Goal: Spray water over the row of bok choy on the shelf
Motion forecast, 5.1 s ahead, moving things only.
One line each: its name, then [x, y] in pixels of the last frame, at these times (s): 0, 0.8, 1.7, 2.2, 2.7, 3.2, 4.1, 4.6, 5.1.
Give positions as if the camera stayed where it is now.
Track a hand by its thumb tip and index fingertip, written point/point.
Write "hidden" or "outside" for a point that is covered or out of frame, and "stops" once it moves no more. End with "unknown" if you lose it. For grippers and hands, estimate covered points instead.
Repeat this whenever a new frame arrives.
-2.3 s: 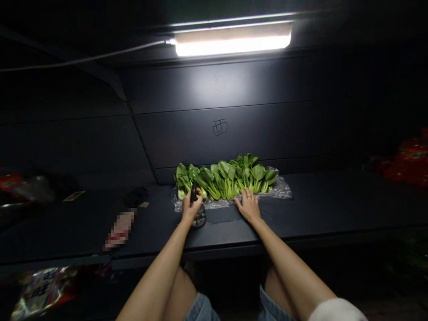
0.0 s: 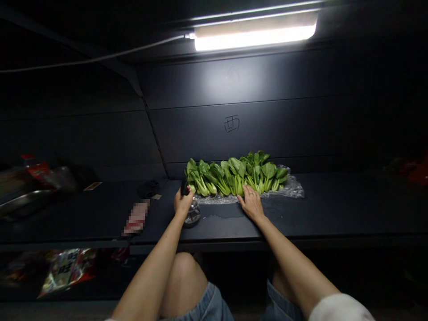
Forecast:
clear spray bottle with black nozzle: [191, 208] [189, 210] [200, 211] [204, 210] [207, 209] [210, 209] [215, 207] [220, 207] [225, 206]
left hand: [191, 190]/[190, 188] [189, 193]/[189, 189] [206, 194]/[204, 190] [210, 194]/[209, 191] [211, 194]/[211, 191] [216, 194]/[215, 190] [220, 193]/[219, 189] [224, 193]/[224, 188] [229, 192]/[228, 188]

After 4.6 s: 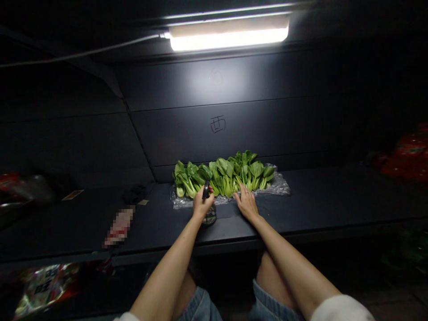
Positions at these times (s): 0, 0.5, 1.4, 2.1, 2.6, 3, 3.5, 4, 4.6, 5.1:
clear spray bottle with black nozzle: [209, 209] [214, 208] [219, 206] [223, 206] [225, 206] [228, 205] [231, 205] [232, 204] [234, 204] [239, 201]
left hand: [213, 195]/[212, 190] [217, 193]/[217, 189] [221, 193]/[222, 188] [226, 193]/[228, 189] [229, 193]/[230, 189] [232, 192]/[232, 188] [234, 192]/[235, 189] [235, 191]/[236, 188] [237, 190]/[237, 186] [242, 190]/[242, 187]
right hand: [236, 193]/[238, 182] [239, 193]/[242, 184] [246, 193]/[248, 184] [251, 192]/[253, 185] [253, 191]/[256, 185] [255, 190]/[257, 184] [256, 190]/[258, 184] [257, 190]/[259, 184] [258, 189]/[260, 184] [264, 188]/[263, 183]

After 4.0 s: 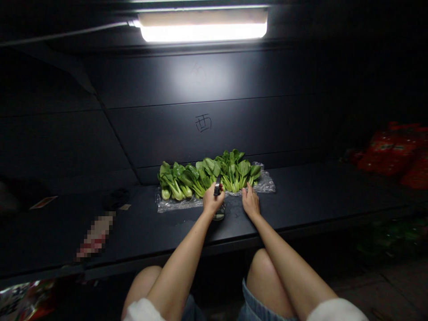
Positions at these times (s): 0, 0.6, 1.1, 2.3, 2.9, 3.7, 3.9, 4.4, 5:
clear spray bottle with black nozzle: [219, 205] [221, 204] [225, 201] hidden [240, 203] [257, 204] [254, 205] [243, 205] [236, 207]
left hand: [222, 192]/[223, 189] [223, 191]/[224, 186] [228, 190]/[229, 187] [196, 201]/[194, 188] [182, 206]/[182, 195] [175, 210]/[174, 199] stops

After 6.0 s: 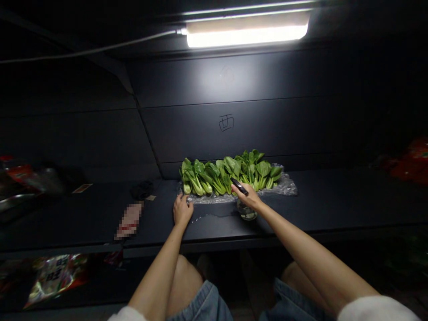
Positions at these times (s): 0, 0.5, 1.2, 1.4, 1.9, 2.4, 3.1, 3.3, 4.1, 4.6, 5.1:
clear spray bottle with black nozzle: [246, 204] [240, 204] [237, 204] [236, 204] [231, 203] [229, 204] [225, 205] [224, 205] [234, 204] [239, 202] [241, 202]
left hand: [188, 202]/[188, 196] [189, 204]/[188, 197] [185, 203]/[188, 197] [183, 201]/[187, 196] [182, 200]/[187, 196] [184, 203]/[188, 198] [183, 203]/[187, 198] [183, 204]/[187, 198] [184, 204]/[187, 199] [192, 202]/[195, 196] [205, 204]/[208, 201]
right hand: [231, 186]/[234, 193] [226, 187]/[229, 194] [222, 187]/[225, 195] [221, 186]/[225, 194] [218, 186]/[222, 193] [213, 189]/[216, 195] [207, 192]/[212, 198] [206, 192]/[211, 197] [220, 186]/[224, 194] [226, 184]/[228, 192] [229, 184]/[233, 191]

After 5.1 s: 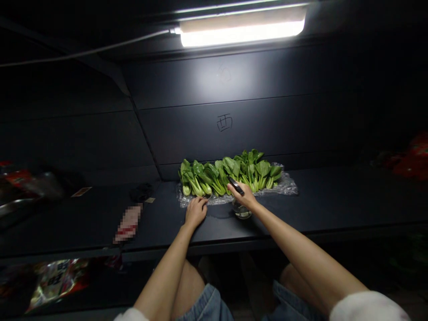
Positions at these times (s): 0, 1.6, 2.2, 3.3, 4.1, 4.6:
clear spray bottle with black nozzle: [241, 203] hidden [255, 202] [264, 202] [271, 202] [270, 201]

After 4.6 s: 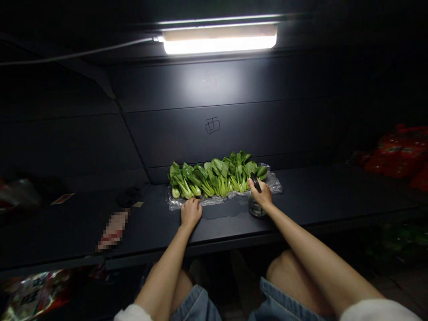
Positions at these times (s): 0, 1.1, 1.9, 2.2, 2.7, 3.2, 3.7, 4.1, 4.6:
clear spray bottle with black nozzle: [256, 200] [262, 202] [251, 204] [247, 203] [242, 203] [239, 203] [238, 203] [236, 204] [232, 204]
left hand: [199, 204]/[200, 202] [199, 204]/[200, 202] [197, 205]/[199, 202] [194, 206]/[197, 203] [190, 207]/[193, 204] stops
right hand: [250, 180]/[250, 187] [254, 180]/[254, 189] [239, 183]/[242, 191] [234, 183]/[239, 192] [228, 184]/[233, 192] [226, 185]/[230, 192] [224, 185]/[228, 192] [222, 186]/[226, 193] [218, 187]/[223, 195]

